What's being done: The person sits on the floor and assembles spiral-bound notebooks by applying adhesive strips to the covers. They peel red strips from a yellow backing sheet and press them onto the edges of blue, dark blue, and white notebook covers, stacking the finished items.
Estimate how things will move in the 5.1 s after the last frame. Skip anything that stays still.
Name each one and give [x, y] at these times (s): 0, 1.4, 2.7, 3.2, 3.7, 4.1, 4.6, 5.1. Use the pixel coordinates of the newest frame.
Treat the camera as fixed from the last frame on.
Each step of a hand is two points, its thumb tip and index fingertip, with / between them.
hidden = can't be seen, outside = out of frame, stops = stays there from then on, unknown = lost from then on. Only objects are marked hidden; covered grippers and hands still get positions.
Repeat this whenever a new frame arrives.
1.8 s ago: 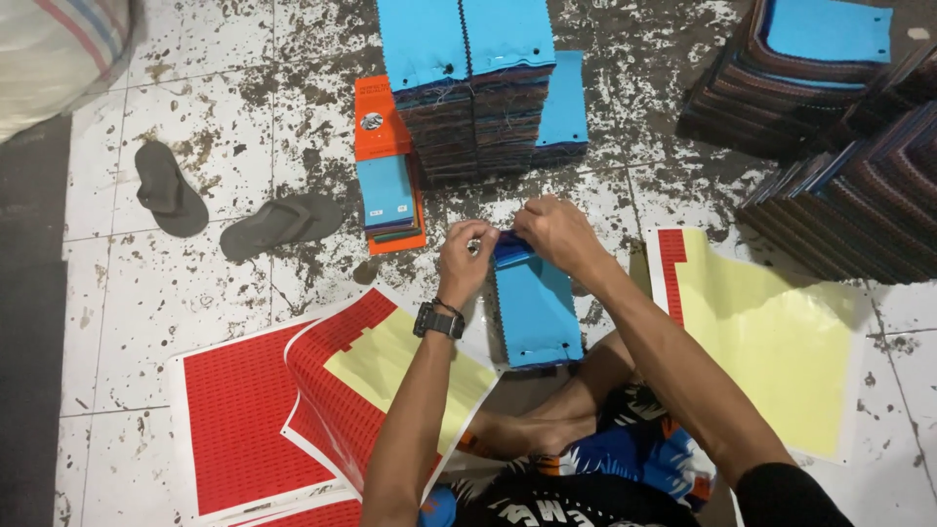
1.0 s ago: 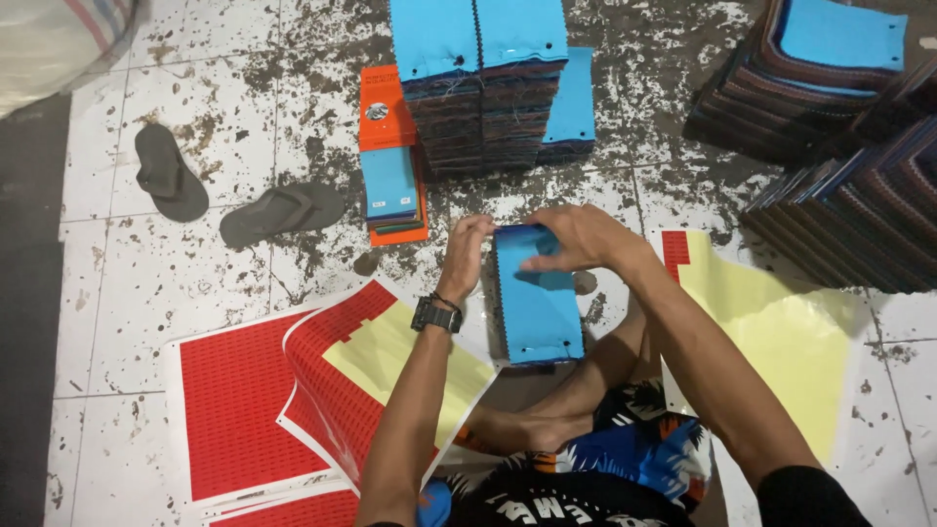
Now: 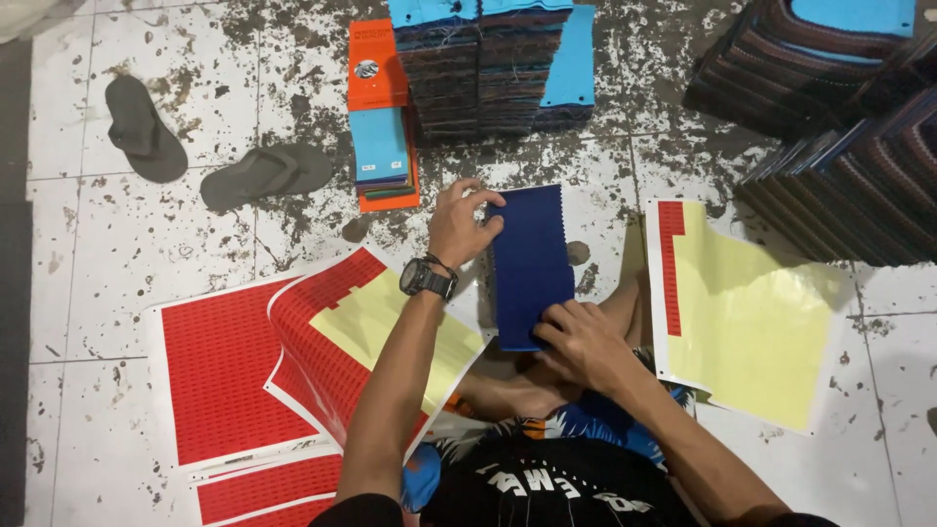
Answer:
yellow backing sheet with a strip of red stickers: [750, 315] [777, 305] stops
left hand: [499, 221]/[502, 204] [677, 351]/[694, 338] [668, 357]/[686, 326] [675, 355]/[681, 314] [671, 357]/[679, 312] [680, 336]/[679, 307] [662, 354]/[694, 319] [668, 355]/[695, 316]
right hand: [541, 351]/[543, 337] [672, 353]/[690, 349] [667, 350]/[679, 354] [665, 356]/[683, 355] [679, 350]/[687, 353] [665, 348]/[682, 348] stops

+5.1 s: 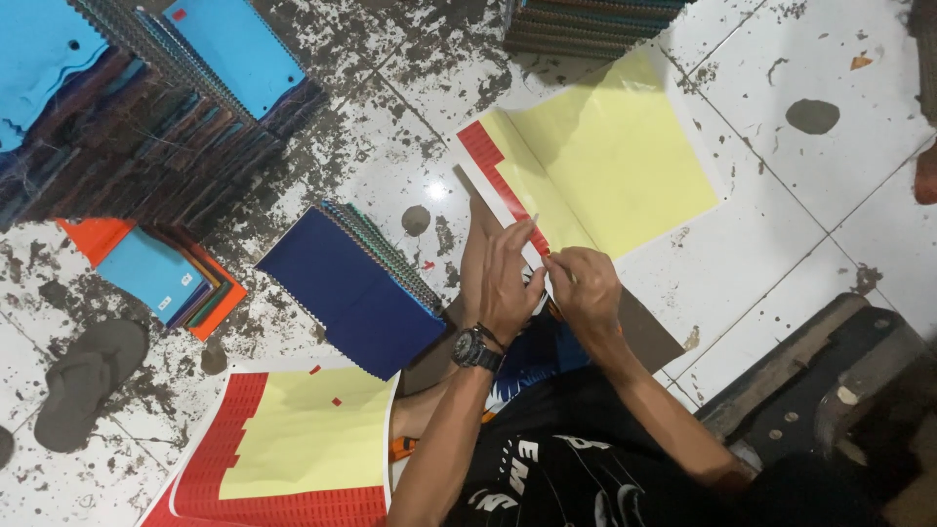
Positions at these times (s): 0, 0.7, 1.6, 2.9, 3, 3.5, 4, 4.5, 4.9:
small red sticker: hidden hidden hidden hidden hidden hidden [486, 219] [359, 252] [279, 322]
small red sticker: hidden hidden hidden hidden hidden hidden [466, 272] [361, 311] hidden
left hand: [543, 268]/[533, 225] [531, 255]/[496, 211] [520, 244]/[480, 205] [516, 242]/[474, 199] [522, 242]/[481, 196] [535, 246]/[493, 195] [447, 224]/[431, 195] [311, 274]/[360, 248] [222, 346]/[280, 321]
right hand: [542, 260]/[552, 258] [535, 258]/[548, 250] [528, 255]/[545, 243] [552, 234]/[560, 226] [550, 235]/[562, 226] [548, 242]/[554, 239] [509, 285]/[517, 278] [402, 250]/[404, 229] [297, 309]/[294, 307]

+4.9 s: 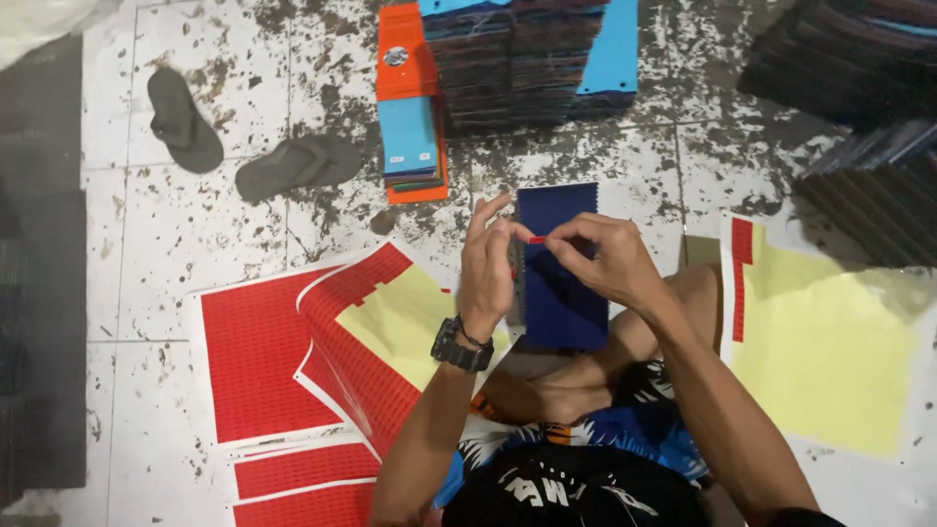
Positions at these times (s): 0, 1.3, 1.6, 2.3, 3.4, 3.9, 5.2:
small red sticker: [536, 240] hidden [531, 194] hidden hidden hidden hidden
left hand: [501, 224]/[534, 240] [506, 225]/[527, 204] [508, 225]/[526, 205] [501, 222]/[507, 173] [502, 216]/[523, 206] [499, 216]/[517, 192] [499, 220]/[504, 168]
right hand: [550, 242]/[547, 239] [540, 211]/[541, 208] [549, 197]/[550, 191] [535, 218]/[532, 206] [536, 209]/[535, 208] [539, 193]/[546, 201] [538, 209]/[534, 207]

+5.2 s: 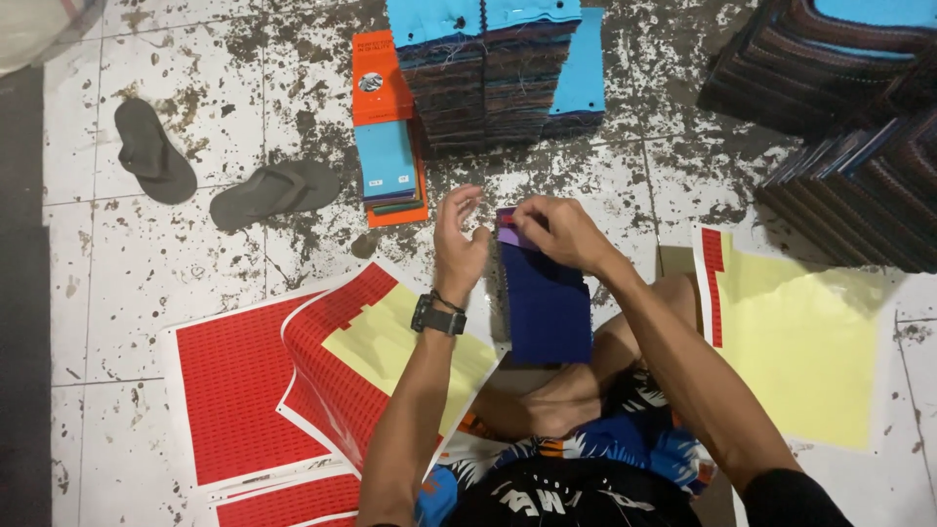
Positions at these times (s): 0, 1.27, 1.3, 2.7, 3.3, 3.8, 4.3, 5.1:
left hand: [479, 239]/[481, 188] [480, 233]/[499, 215] [477, 231]/[495, 211] [473, 226]/[478, 193] [481, 226]/[491, 195] [478, 234]/[502, 221] [487, 236]/[504, 221] [509, 190]/[519, 175]
right hand: [516, 226]/[513, 224] [519, 209]/[528, 215] [518, 208]/[527, 214] [517, 234]/[513, 229] [515, 230]/[513, 231] [517, 224]/[518, 224] [519, 215]/[519, 204] [506, 235]/[501, 232]

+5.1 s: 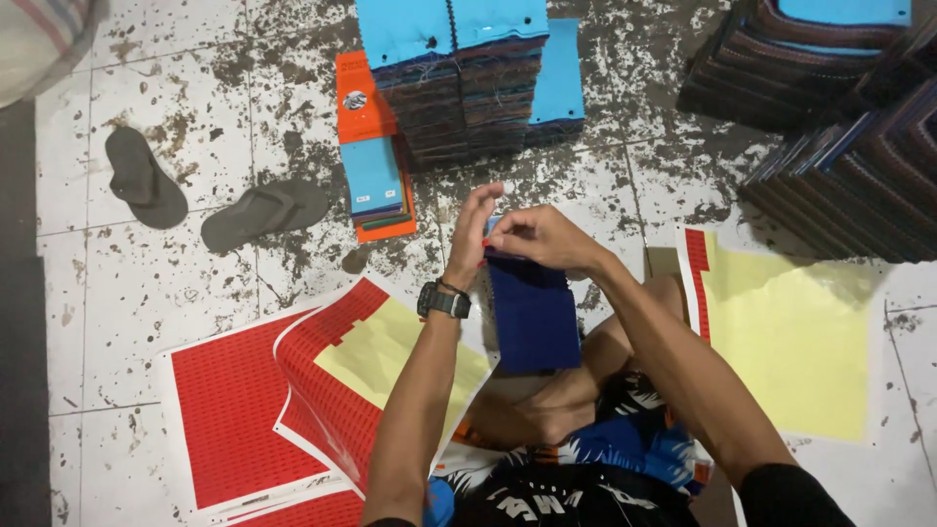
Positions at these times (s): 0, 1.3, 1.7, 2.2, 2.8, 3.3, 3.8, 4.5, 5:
small red sticker: [488, 242] [495, 222] hidden hidden hidden hidden hidden hidden hidden
small red sticker: hidden hidden hidden [484, 258] [492, 230] [489, 225] [491, 224] hidden hidden
left hand: [490, 200]/[500, 184] [474, 243]/[488, 230] [462, 214]/[473, 198] [456, 193]/[487, 182] [460, 237]/[471, 231] [469, 244]/[488, 230] [468, 248]/[481, 226] [466, 246]/[482, 232] [465, 246]/[480, 234]
right hand: [489, 244]/[483, 241] [509, 225]/[505, 212] [505, 229]/[515, 235] [487, 260]/[486, 257] [500, 233]/[503, 235] [498, 230]/[503, 230] [507, 215]/[515, 221] [521, 284]/[509, 224] [515, 269]/[512, 228]

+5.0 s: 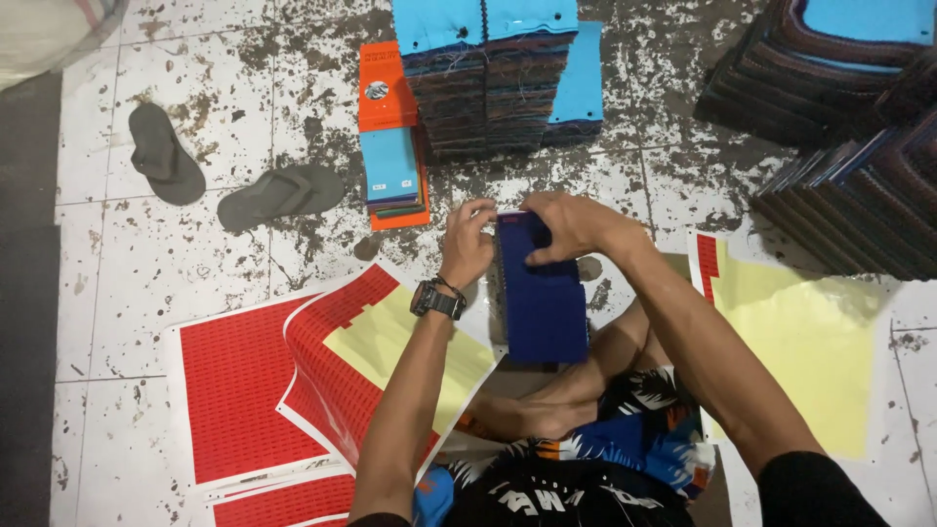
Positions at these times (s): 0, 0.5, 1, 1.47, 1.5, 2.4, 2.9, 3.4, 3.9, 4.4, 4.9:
yellow backing sheet with a strip of red stickers: [788, 344] [788, 344] [788, 344] [788, 344] [788, 344] [774, 338] [778, 333] [775, 328] [782, 333] stops
left hand: [479, 235]/[495, 224] [486, 234]/[507, 227] [495, 238]/[505, 226] [585, 254]/[595, 247] [602, 263]/[613, 257] [660, 375]/[687, 353] [684, 373]/[688, 357] [675, 366]/[695, 354] [683, 362]/[697, 324] [678, 349]/[685, 310] [674, 350]/[698, 304]
right hand: [528, 260]/[527, 220] [560, 281]/[548, 279] [538, 363]/[539, 341] [649, 310]/[653, 294] [668, 316]/[673, 300] [658, 376]/[665, 372] [675, 385]/[690, 373] [676, 368]/[685, 365] [692, 361]/[695, 360] [679, 354]/[691, 355] [681, 355]/[684, 353]

